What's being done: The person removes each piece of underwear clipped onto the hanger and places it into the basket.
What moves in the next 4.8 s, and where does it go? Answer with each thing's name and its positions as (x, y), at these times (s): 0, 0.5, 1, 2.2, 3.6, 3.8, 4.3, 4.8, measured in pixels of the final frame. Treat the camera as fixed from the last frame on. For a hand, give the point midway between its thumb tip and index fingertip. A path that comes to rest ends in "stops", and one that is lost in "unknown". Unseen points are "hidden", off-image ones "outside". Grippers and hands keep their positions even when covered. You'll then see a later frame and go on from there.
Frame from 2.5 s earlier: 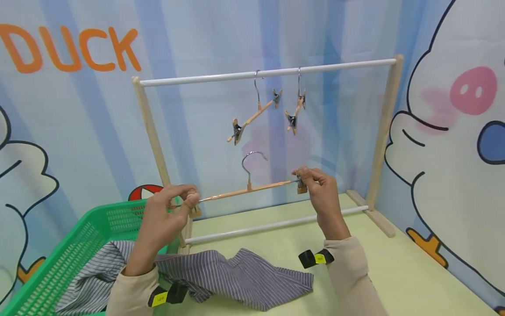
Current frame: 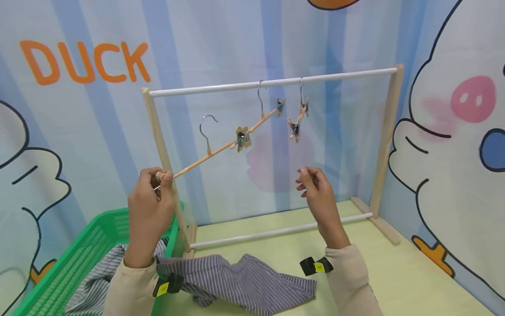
wooden clip hanger: (210, 155) (204, 132) (200, 120) (216, 125) stops
left hand: (176, 173) (171, 149) (171, 135) (190, 136) (185, 167) (190, 173) (215, 196) (223, 221)
right hand: (297, 170) (294, 170) (290, 172) (292, 172) (289, 174) stops

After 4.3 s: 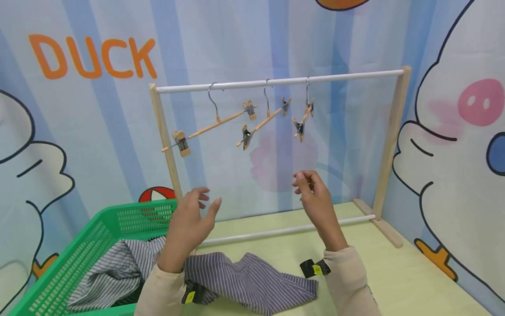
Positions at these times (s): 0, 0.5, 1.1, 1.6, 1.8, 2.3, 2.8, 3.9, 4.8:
purple striped underwear: (241, 281) (241, 281) (241, 281) (251, 286) (251, 286) (249, 290) (245, 284) (223, 234) (198, 220)
left hand: (218, 193) (226, 219) (233, 241) (245, 258) (245, 261) (244, 265) (241, 257) (220, 218) (189, 201)
right hand: (292, 174) (291, 174) (289, 174) (287, 175) (287, 175) (287, 175) (287, 175) (286, 177) (285, 182)

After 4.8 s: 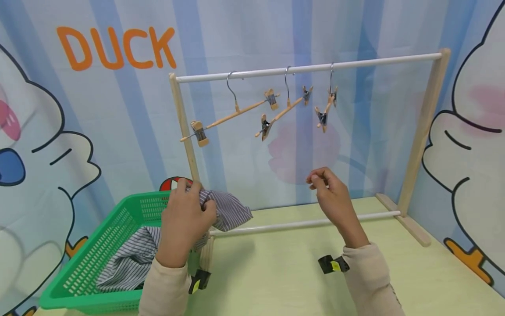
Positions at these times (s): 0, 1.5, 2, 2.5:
purple striped underwear: (219, 212) (160, 193) (155, 196) hidden
left hand: (208, 192) (148, 187) (140, 192) unknown

